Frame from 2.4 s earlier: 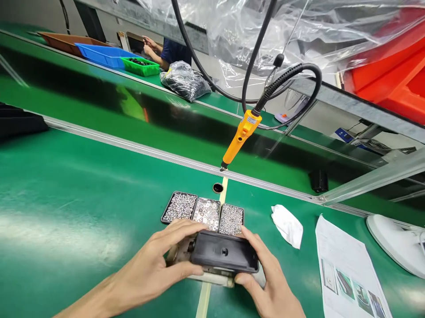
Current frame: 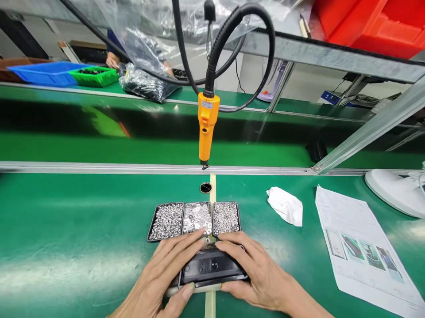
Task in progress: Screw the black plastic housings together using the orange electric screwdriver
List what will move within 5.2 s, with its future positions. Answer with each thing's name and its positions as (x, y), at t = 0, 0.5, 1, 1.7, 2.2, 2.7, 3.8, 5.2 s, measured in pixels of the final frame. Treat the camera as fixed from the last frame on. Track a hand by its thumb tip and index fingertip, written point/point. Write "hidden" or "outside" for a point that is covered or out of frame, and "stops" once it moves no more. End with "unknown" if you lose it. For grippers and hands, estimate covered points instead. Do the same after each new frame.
orange electric screwdriver: (207, 125) (207, 125) (207, 125) (207, 125) (207, 125) (207, 125) (207, 125) (245, 196)
flat metal washer: hidden hidden (188, 215) (201, 269) (214, 265) stops
left hand: (189, 283)/(202, 244) (196, 216)/(195, 218) (193, 206)/(190, 218) (190, 259)/(209, 262) (197, 306)/(217, 266) (165, 218)/(171, 216) (166, 215)/(175, 216) (196, 234)/(200, 223)
right hand: (221, 290)/(216, 245) (252, 236)/(236, 217) (241, 230)/(232, 220) (238, 230)/(230, 223) (238, 229)/(229, 223) (238, 230)/(230, 222) (229, 180)/(230, 168) (212, 173)/(210, 192)

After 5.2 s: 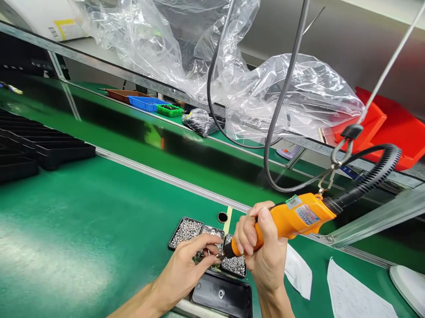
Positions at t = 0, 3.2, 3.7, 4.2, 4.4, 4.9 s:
black plastic housing: (222, 294) hidden (224, 282) (225, 284) (225, 282) (222, 293)
orange electric screwdriver: (282, 223) (246, 190) (247, 191) (247, 191) (246, 192) (278, 199)
small silver screw: (218, 255) hidden hidden hidden hidden (228, 233)
right hand: (263, 206)/(257, 217) (233, 180)/(235, 188) (235, 182)/(236, 188) (234, 182)/(236, 189) (233, 182)/(235, 189) (260, 184)/(259, 193)

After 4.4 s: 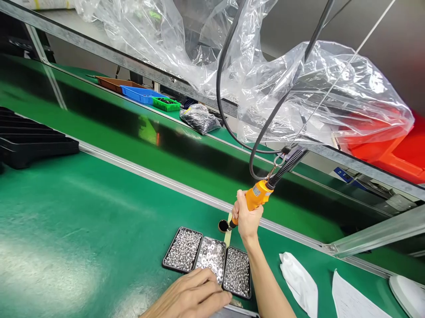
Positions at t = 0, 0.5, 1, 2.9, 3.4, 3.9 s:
black plastic housing: (230, 314) outside outside hidden hidden hidden
orange electric screwdriver: (252, 201) (292, 218) (302, 292) (266, 196) stops
white wiping cloth: (299, 284) (299, 284) (299, 284) (299, 284) (272, 272) (228, 251)
small silver screw: hidden (238, 260) outside hidden hidden hidden
right hand: (240, 191)/(241, 198) (277, 200)/(274, 210) (274, 266)/(268, 279) (267, 236)/(273, 219) (266, 262)/(265, 258) (214, 279)/(205, 263)

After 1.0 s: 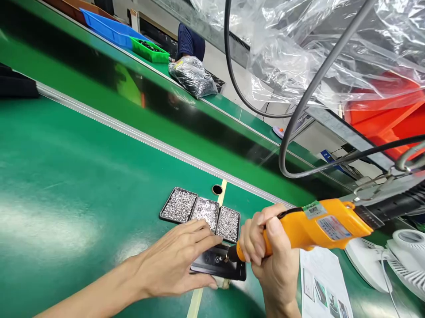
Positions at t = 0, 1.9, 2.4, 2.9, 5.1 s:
orange electric screwdriver: (302, 230) (266, 159) stops
white wiping cloth: (281, 235) (281, 235) (262, 225) (227, 205) (211, 239)
right hand: (271, 215)/(264, 224) (260, 197)/(266, 184) (254, 218)/(253, 215) (211, 226)/(203, 214) (219, 233)/(211, 231)

